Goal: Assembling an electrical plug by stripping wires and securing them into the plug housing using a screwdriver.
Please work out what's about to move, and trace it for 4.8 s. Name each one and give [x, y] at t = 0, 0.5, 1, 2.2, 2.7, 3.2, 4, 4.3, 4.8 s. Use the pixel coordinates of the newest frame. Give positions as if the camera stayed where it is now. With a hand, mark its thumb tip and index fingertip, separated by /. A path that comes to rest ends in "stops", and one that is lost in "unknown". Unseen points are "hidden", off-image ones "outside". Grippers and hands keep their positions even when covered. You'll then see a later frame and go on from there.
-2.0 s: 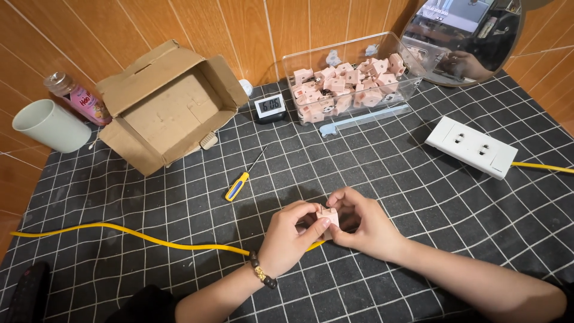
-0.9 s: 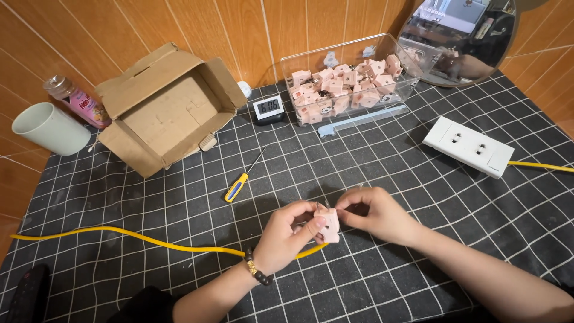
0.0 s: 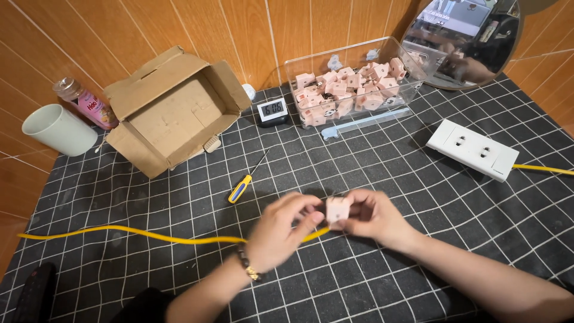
pink plug with yellow cable: [337, 212] [354, 190] [351, 188] [346, 188] stops
yellow and blue screwdriver: [243, 186] [253, 173] [294, 202] [311, 205] [307, 208] [305, 208] [302, 208] [301, 207] [310, 209]
left hand: [319, 214]/[320, 203] [252, 173]/[256, 163] [296, 208]/[297, 197] [310, 218]/[314, 203] [305, 218]/[308, 204] [308, 214]/[301, 201] [308, 221]/[315, 208] [302, 209]/[296, 201] [311, 225]/[311, 222]
right hand: [343, 228]/[340, 215] [351, 197]/[354, 194] [353, 197]/[353, 194] [347, 204]/[350, 198] stops

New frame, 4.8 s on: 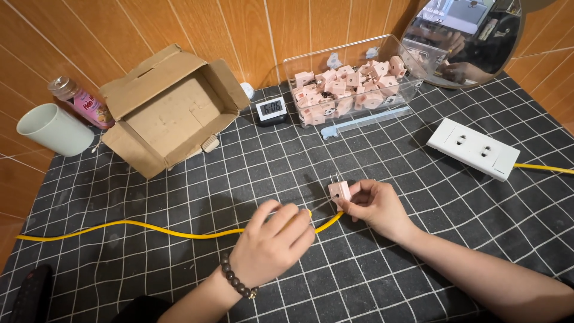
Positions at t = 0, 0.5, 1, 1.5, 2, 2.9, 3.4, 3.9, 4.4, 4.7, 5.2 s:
pink plug with yellow cable: [340, 193] [343, 184] [347, 215] [315, 218] [254, 175] [307, 212] stops
yellow and blue screwdriver: [305, 214] [258, 190] [222, 183] stops
white power strip with yellow cable: [474, 148] [474, 148] [474, 148] [474, 148] [468, 143] [327, 220] stops
left hand: [308, 229]/[307, 227] [274, 193]/[277, 177] [325, 243]/[327, 207] [318, 226]/[317, 204] [252, 172]/[248, 166] [321, 221]/[306, 212] [312, 244]/[309, 202] [312, 242]/[309, 200] [311, 243]/[311, 202] [311, 243]/[301, 192] [311, 244]/[304, 194]
right hand: [341, 207]/[345, 203] [354, 187]/[343, 168] [348, 230]/[335, 213] [343, 225]/[343, 183] [460, 172]/[489, 141] [330, 242]/[324, 191] [337, 237]/[327, 188] [341, 241]/[328, 193] [340, 242]/[325, 196] [341, 241]/[332, 182] [341, 241]/[331, 182]

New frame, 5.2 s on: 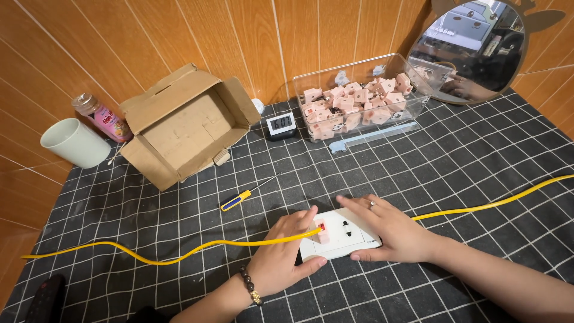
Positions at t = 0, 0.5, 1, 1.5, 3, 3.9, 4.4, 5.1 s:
right hand: [352, 258]/[341, 198] [352, 258]/[339, 201] [352, 257]/[340, 199] [351, 258]/[336, 210] [351, 258]/[334, 211] [351, 258]/[342, 196] [351, 258]/[339, 199] [351, 258]/[335, 210]

